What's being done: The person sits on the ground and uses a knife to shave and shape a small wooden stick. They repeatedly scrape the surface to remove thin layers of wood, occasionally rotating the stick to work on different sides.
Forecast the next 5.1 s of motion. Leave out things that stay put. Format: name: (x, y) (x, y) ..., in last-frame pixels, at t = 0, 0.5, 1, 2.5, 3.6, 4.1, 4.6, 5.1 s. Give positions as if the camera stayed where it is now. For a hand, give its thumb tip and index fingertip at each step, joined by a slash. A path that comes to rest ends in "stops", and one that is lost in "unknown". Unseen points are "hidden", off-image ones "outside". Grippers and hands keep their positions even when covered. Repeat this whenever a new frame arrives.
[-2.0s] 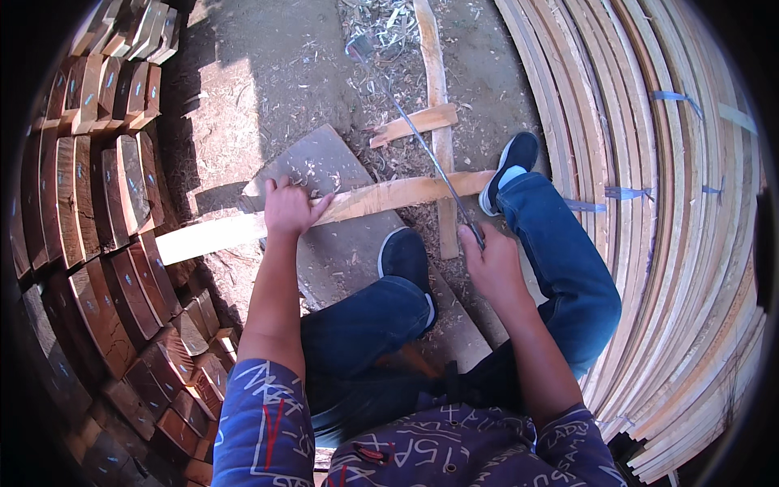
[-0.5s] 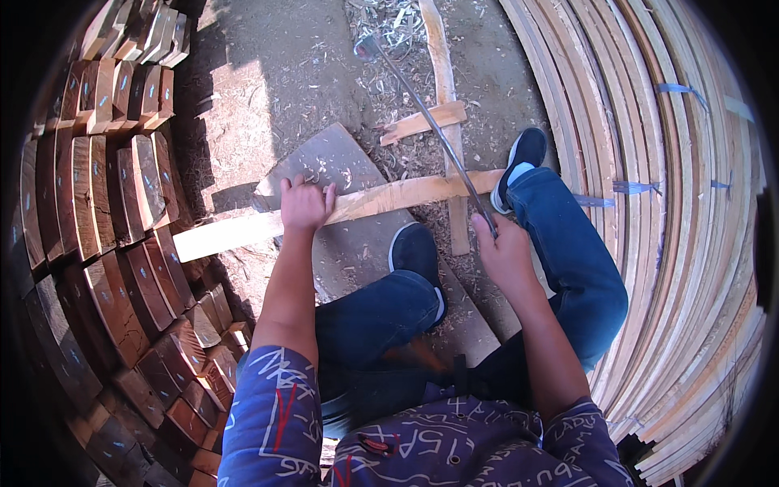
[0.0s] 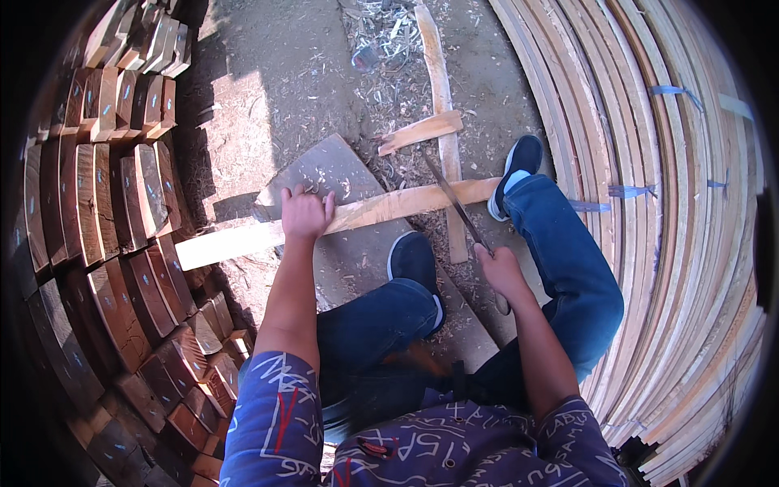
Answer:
long knife with wooden handle: (464, 219) (476, 217) (478, 215) (463, 215) (487, 177) (492, 177) (472, 189) (449, 191)
right hand: (477, 246)/(487, 263) (478, 241)/(480, 262) (486, 231)/(486, 254) (468, 257)/(479, 265) (486, 221)/(496, 234) (484, 221)/(494, 233) (473, 241)/(476, 255) (473, 248)/(482, 251)

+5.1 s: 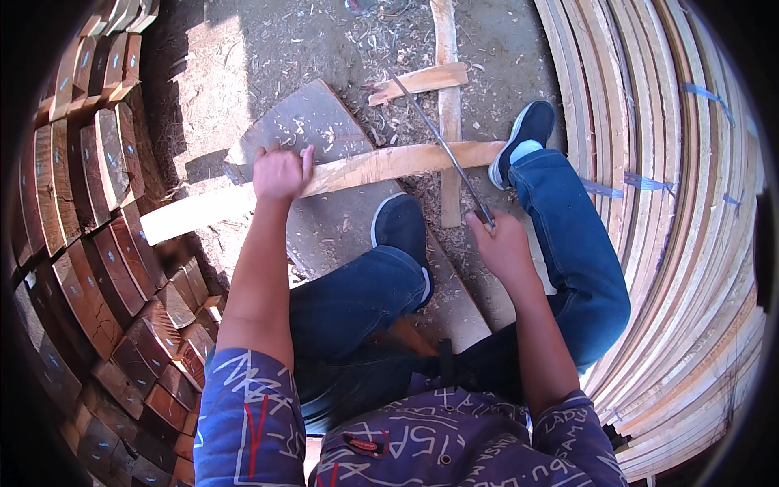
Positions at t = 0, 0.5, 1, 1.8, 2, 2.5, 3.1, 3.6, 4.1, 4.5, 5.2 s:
long knife with wooden handle: (448, 152) (450, 162) (450, 155) (546, 243) (572, 311) (552, 413) (532, 365) (506, 343) (498, 358) (440, 350) (481, 398)
flat tapered wooden stick: (323, 178) (323, 178) (325, 177) (321, 168) (321, 166) (186, 177) (362, 299) (386, 418) (333, 418) (322, 399) outside
left hand: (311, 148)/(290, 170) (311, 148)/(291, 171) (312, 148)/(290, 172) (300, 195)/(278, 168) (302, 197)/(282, 161) (268, 175)/(263, 158) (387, 298)/(372, 282) (403, 422)/(407, 412) (294, 456)/(282, 443) (275, 435)/(246, 433) outside
right hand: (470, 220)/(480, 224) (481, 227)/(486, 226) (474, 222)/(481, 220) (527, 342)/(514, 340) (527, 402)/(515, 392) (504, 447)/(502, 434) (466, 393)/(473, 384) (460, 374)/(466, 371) (462, 388)/(471, 384) (441, 383)/(448, 383) (468, 430)/(471, 417)

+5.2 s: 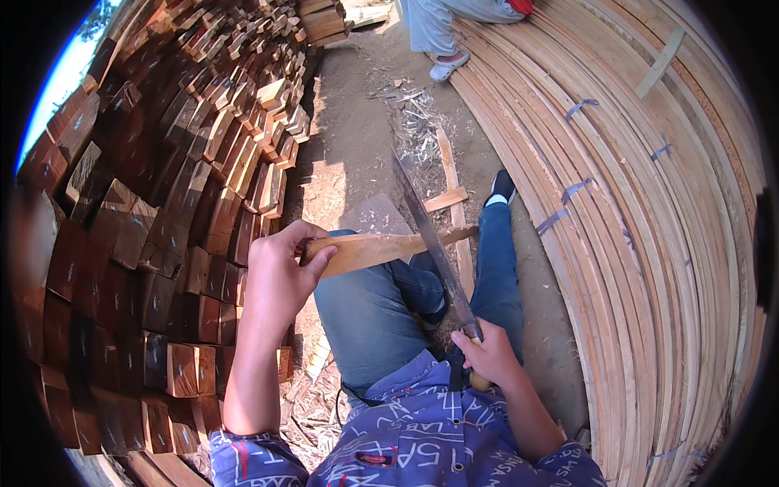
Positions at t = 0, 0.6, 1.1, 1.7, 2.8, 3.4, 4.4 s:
long knife with wooden handle: (443, 265) (437, 250) (445, 245) (460, 240) (461, 197) (403, 219) (463, 261)
flat tapered wooden stick: (383, 248) (428, 275) (448, 274) (446, 258) (401, 196) (438, 219) (420, 243)
left hand: (327, 249)/(321, 239) (403, 313)/(381, 302) (432, 313)/(412, 306) (419, 287)/(399, 277) (381, 221)/(368, 219) (411, 277)/(401, 271) (400, 287)/(386, 279)
right hand: (453, 334)/(460, 339) (448, 327)/(459, 330) (459, 329)/(469, 328) (460, 314)/(469, 319) (449, 283)/(458, 290) (439, 292)/(448, 297) (466, 316)/(473, 325)

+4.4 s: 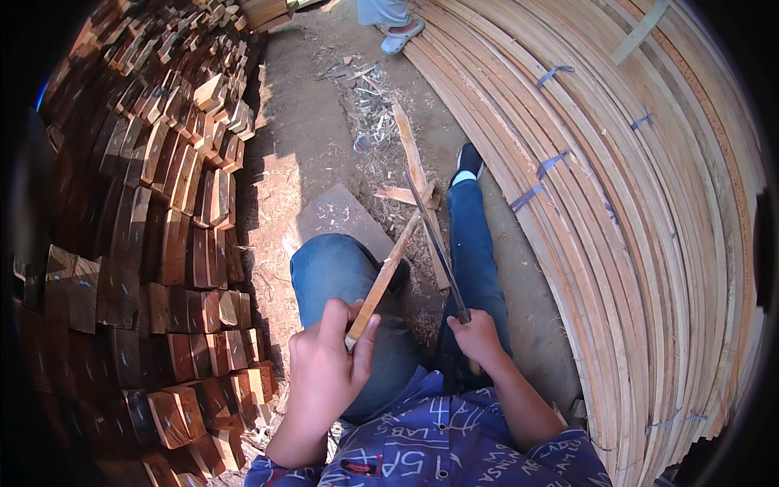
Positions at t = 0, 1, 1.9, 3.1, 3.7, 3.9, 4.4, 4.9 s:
long knife with wooden handle: (441, 258) (368, 283) (369, 250) (381, 204) (411, 220) (374, 218) (343, 203) (330, 225)
flat tapered wooden stick: (389, 267) (401, 287) (385, 262) (391, 219) (413, 212) (392, 216) (412, 216) (406, 228)
left hand: (373, 322)/(354, 317) (356, 380)/(372, 362) (358, 322)/(350, 304) (367, 277)/(354, 266) (399, 264)/(386, 247) (363, 263)/(347, 248) (383, 268)/(368, 248) (368, 287)/(356, 269)
right hand: (449, 319)/(458, 326) (439, 331)/(446, 331) (424, 311)/(434, 318) (413, 282)/(423, 286) (434, 298)/(441, 306) (424, 306)/(433, 313) (429, 296)/(442, 304) (421, 307)/(428, 309)

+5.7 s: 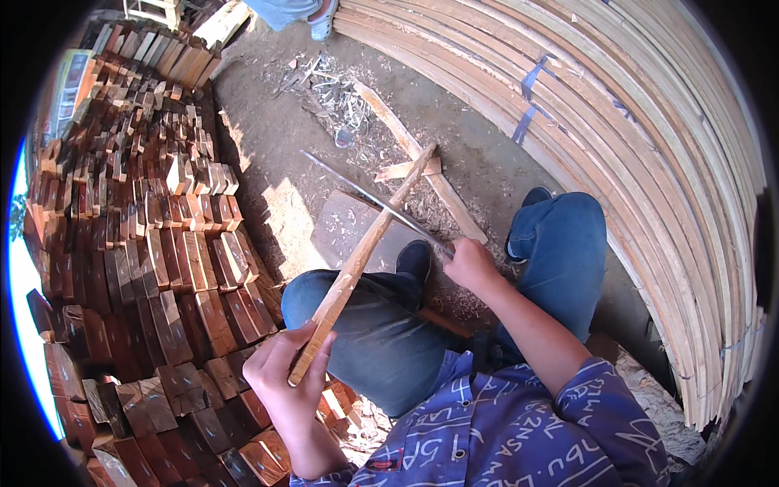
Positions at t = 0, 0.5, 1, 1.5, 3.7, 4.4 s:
long knife with wooden handle: (387, 209) (378, 217) (370, 210) (386, 230) (382, 240) (307, 321)
flat tapered wooden stick: (359, 258) (337, 241) (349, 277) (352, 286) (345, 280) (376, 275)
left hand: (328, 335)/(307, 329) (270, 300)/(262, 302) (295, 321)/(263, 282) (309, 318)/(299, 308) (325, 329)/(316, 319) (357, 345)/(355, 338)
right hand: (446, 259)/(454, 256) (424, 284)/(441, 287) (418, 310)/(439, 316) (441, 280)/(453, 275) (425, 325)/(449, 325) (415, 347)/(427, 337)

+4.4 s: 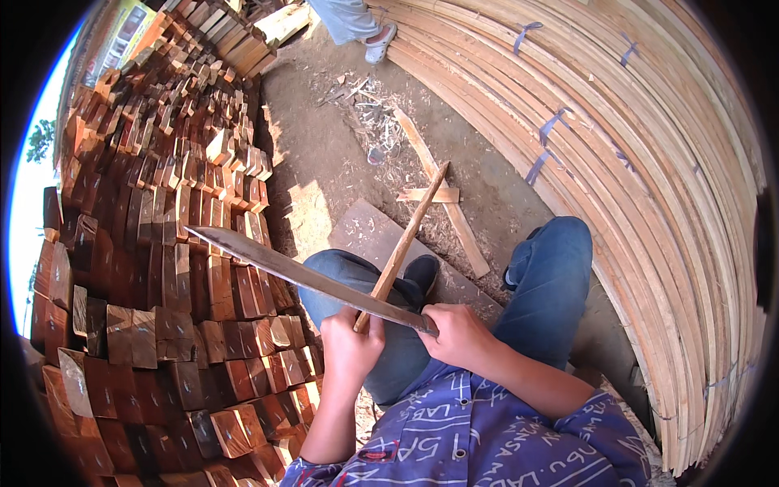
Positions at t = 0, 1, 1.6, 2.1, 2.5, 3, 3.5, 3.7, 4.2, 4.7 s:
long knife with wooden handle: (326, 286) (346, 260) (319, 277) (326, 275) (346, 270) (363, 267) (382, 244) (393, 241) (379, 251) (375, 245)
left hand: (370, 311)/(369, 307) (367, 308)/(366, 305) (364, 307)/(362, 301) (369, 306)/(367, 303) (381, 310)/(379, 305) (406, 321)/(400, 312) (405, 318)/(400, 309) (396, 317)/(391, 311) (376, 315)/(372, 311) (375, 311)/(373, 306)
right hand: (420, 328)/(431, 321) (425, 305)/(434, 303) (423, 311)/(432, 306) (426, 313)/(434, 310) (430, 308)/(441, 308) (440, 305)/(450, 303) (447, 295)/(458, 295) (451, 283)/(461, 286) (436, 285)/(443, 285) (434, 283)/(445, 286)

